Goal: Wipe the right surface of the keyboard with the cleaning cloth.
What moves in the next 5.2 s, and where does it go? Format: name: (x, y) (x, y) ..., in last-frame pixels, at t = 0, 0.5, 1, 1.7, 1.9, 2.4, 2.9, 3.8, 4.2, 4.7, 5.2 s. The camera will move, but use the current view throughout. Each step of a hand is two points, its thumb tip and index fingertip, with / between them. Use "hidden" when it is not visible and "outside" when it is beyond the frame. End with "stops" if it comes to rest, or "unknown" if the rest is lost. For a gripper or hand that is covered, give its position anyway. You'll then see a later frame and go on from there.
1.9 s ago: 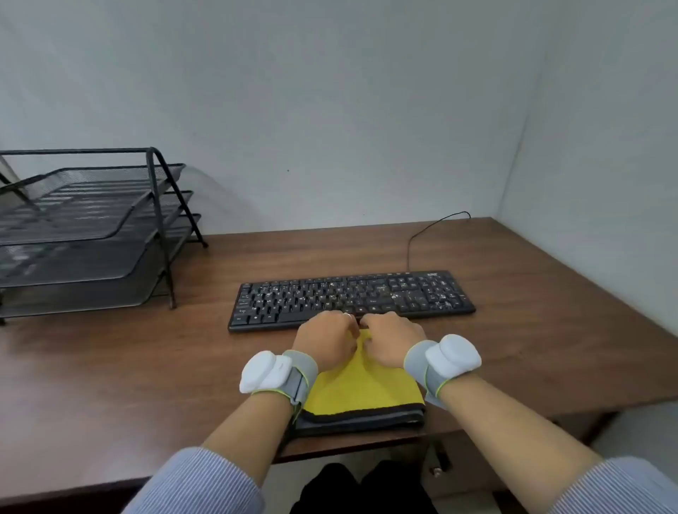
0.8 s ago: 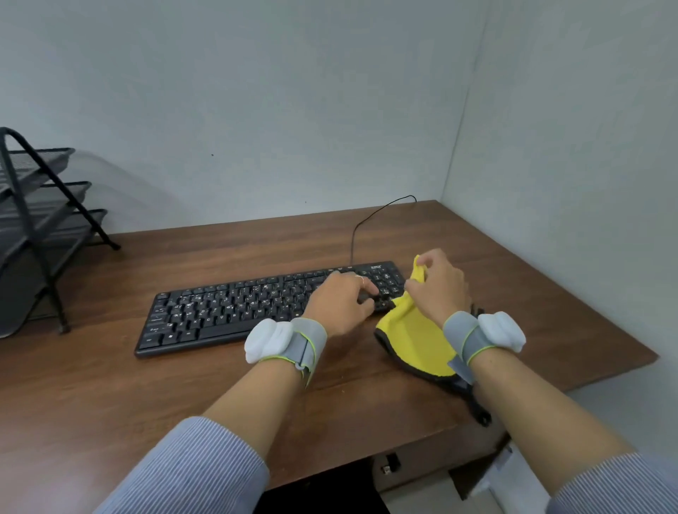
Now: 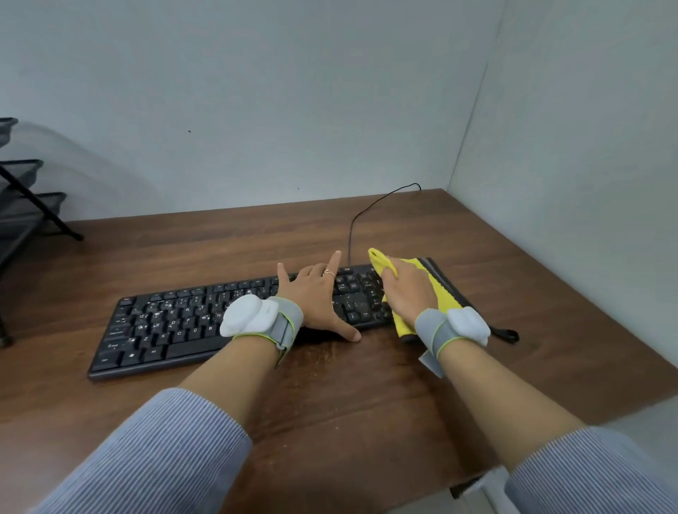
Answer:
yellow cleaning cloth with dark trim: (421, 295) (407, 289) (425, 301) (406, 296) (424, 300) (421, 306) (435, 323) (405, 317) (388, 315) (380, 318) (382, 318)
left hand: (362, 332)/(337, 246) (362, 335)/(334, 254) (362, 335)/(334, 260) (360, 337)/(333, 262) (361, 335)/(332, 261) (361, 336)/(333, 261) (362, 336)/(333, 259) (331, 338)/(301, 263) stops
right hand: (389, 268)/(381, 263) (362, 272)/(358, 257) (395, 279)/(392, 296) (358, 285)/(350, 268) (387, 282)/(384, 264) (379, 294)/(374, 274) (397, 304)/(387, 298) (362, 310)/(359, 308) (341, 303)/(340, 309) (331, 309)/(330, 311) (341, 309)/(344, 317)

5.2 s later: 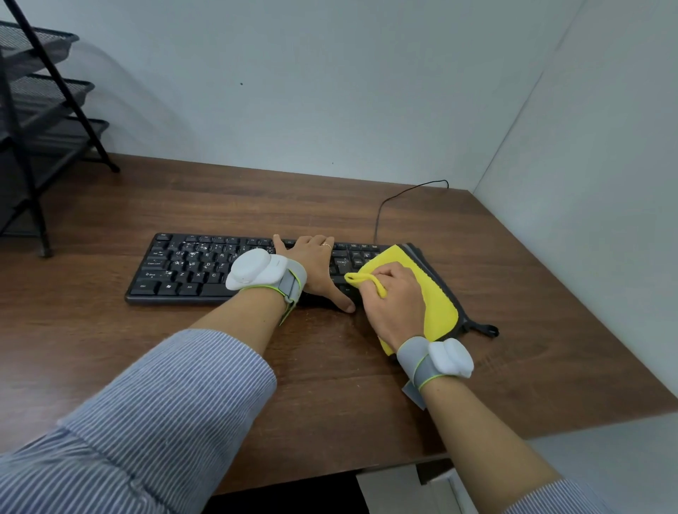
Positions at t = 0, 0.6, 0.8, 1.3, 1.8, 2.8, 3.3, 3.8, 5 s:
yellow cleaning cloth with dark trim: (408, 296) (401, 288) (399, 282) (393, 268) (401, 273) (400, 271) (389, 265) (403, 272) (383, 287)
left hand: (354, 307)/(332, 234) (354, 306)/(332, 233) (355, 306)/(333, 233) (355, 308)/(332, 231) (355, 306)/(328, 224) (353, 306)/(329, 226) (354, 307)/(329, 225) (355, 307)/(329, 226) (328, 301)/(298, 226)
right hand: (370, 280)/(370, 289) (364, 258)/(361, 274) (357, 255)/(355, 258) (348, 239)/(352, 251) (357, 246)/(356, 248) (358, 245)/(359, 248) (348, 236)/(351, 250) (371, 252)/(369, 257) (338, 270)/(337, 267)

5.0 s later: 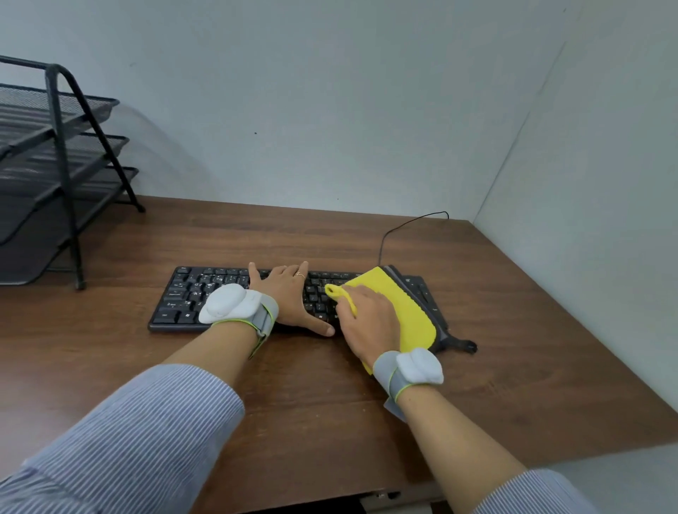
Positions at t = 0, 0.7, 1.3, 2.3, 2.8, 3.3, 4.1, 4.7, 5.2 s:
yellow cleaning cloth with dark trim: (387, 315) (371, 307) (378, 300) (373, 289) (368, 287) (357, 291) (362, 303) (362, 315) (357, 316)
left hand: (334, 328)/(306, 258) (333, 330)/(307, 256) (336, 330)/(305, 255) (336, 330)/(302, 252) (335, 331)/(302, 252) (335, 331)/(300, 251) (333, 329)/(300, 252) (312, 328)/(281, 256) (288, 319)/(253, 258)
right hand: (343, 299)/(342, 296) (332, 280)/(329, 296) (347, 268)/(349, 289) (359, 256)/(356, 273) (350, 254)/(350, 264) (331, 259)/(331, 271) (334, 281)/(335, 298) (331, 293)/(329, 310) (335, 292)/(331, 311)

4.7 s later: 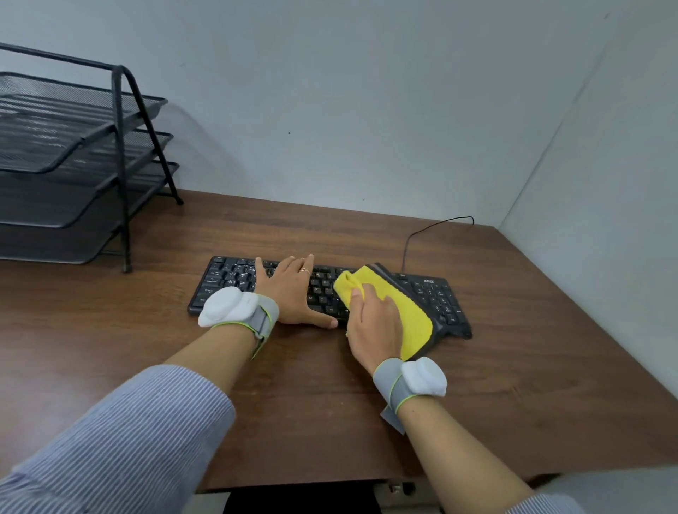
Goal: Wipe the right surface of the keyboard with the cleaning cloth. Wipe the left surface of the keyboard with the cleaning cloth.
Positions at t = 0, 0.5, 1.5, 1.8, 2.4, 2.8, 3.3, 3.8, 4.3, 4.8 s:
yellow cleaning cloth with dark trim: (389, 311) (383, 311) (378, 304) (365, 296) (360, 289) (345, 284) (329, 282) (336, 278) (334, 277) (339, 288)
left hand: (338, 321)/(311, 251) (316, 311)/(284, 251) (229, 274)/(205, 264) stops
right hand: (359, 288)/(356, 304) (363, 287)/(358, 305) (359, 274)/(356, 284) (345, 261)/(345, 264) (341, 258)/(340, 261) (321, 252)/(320, 262) (300, 251)/(301, 265) (314, 246)/(314, 260) (311, 246)/(312, 258) (312, 257)/(315, 259)

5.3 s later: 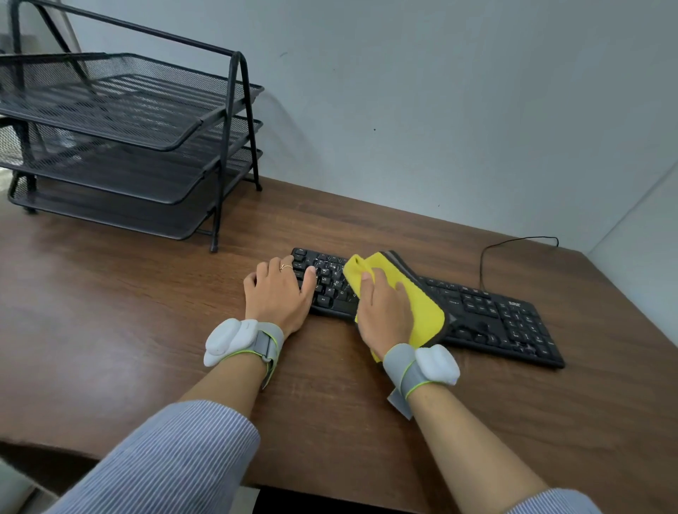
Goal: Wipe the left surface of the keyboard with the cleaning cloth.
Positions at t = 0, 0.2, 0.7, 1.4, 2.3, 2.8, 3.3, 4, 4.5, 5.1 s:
yellow cleaning cloth with dark trim: (396, 302) (399, 304) (392, 301) (372, 289) (352, 275) (367, 281) (363, 290) (349, 291) (344, 297) (341, 302)
left hand: (309, 267)/(289, 255) (309, 267)/(290, 254) (308, 266)/(289, 255) (308, 266)/(290, 254) (307, 264)/(290, 253) (312, 268)/(292, 252) (323, 308)/(290, 257) stops
right hand: (373, 271)/(367, 285) (381, 272)/(374, 281) (364, 276)/(359, 287) (350, 250)/(346, 256) (323, 242)/(325, 259) (346, 246)/(340, 257) (337, 255)/(334, 265) (321, 260)/(324, 277) (309, 279)/(310, 293) (312, 278)/(316, 298)

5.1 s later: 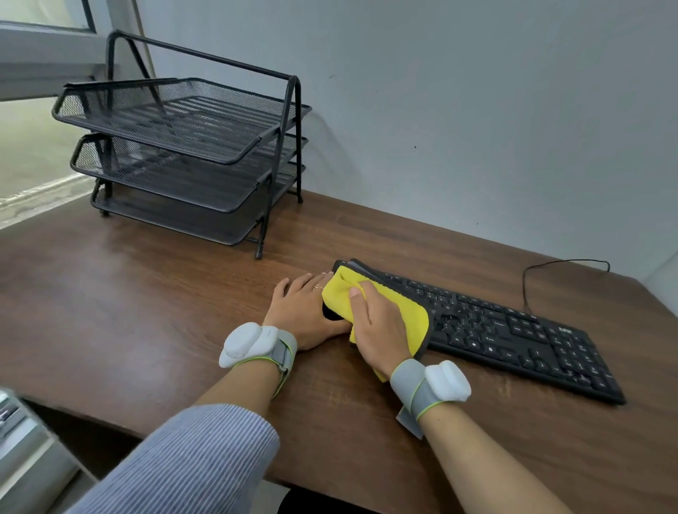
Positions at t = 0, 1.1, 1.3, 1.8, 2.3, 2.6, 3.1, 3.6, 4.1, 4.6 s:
yellow cleaning cloth with dark trim: (380, 313) (392, 295) (381, 307) (369, 284) (361, 275) (355, 280) (380, 314) (402, 322) (398, 306) (389, 283)
left hand: (356, 318)/(335, 268) (363, 319)/(333, 267) (359, 317)/(333, 267) (363, 318)/(332, 267) (361, 314)/(323, 257) (359, 315)/(310, 252) (353, 314)/(330, 265) (362, 320)/(332, 272) stops
right hand: (352, 287)/(355, 307) (373, 268)/(375, 266) (356, 285)/(356, 279) (349, 266)/(349, 264) (347, 255)/(351, 264) (322, 262)/(328, 264) (347, 303)/(341, 306) (362, 311)/(351, 306) (365, 290)/(357, 281) (362, 270)/(358, 263)

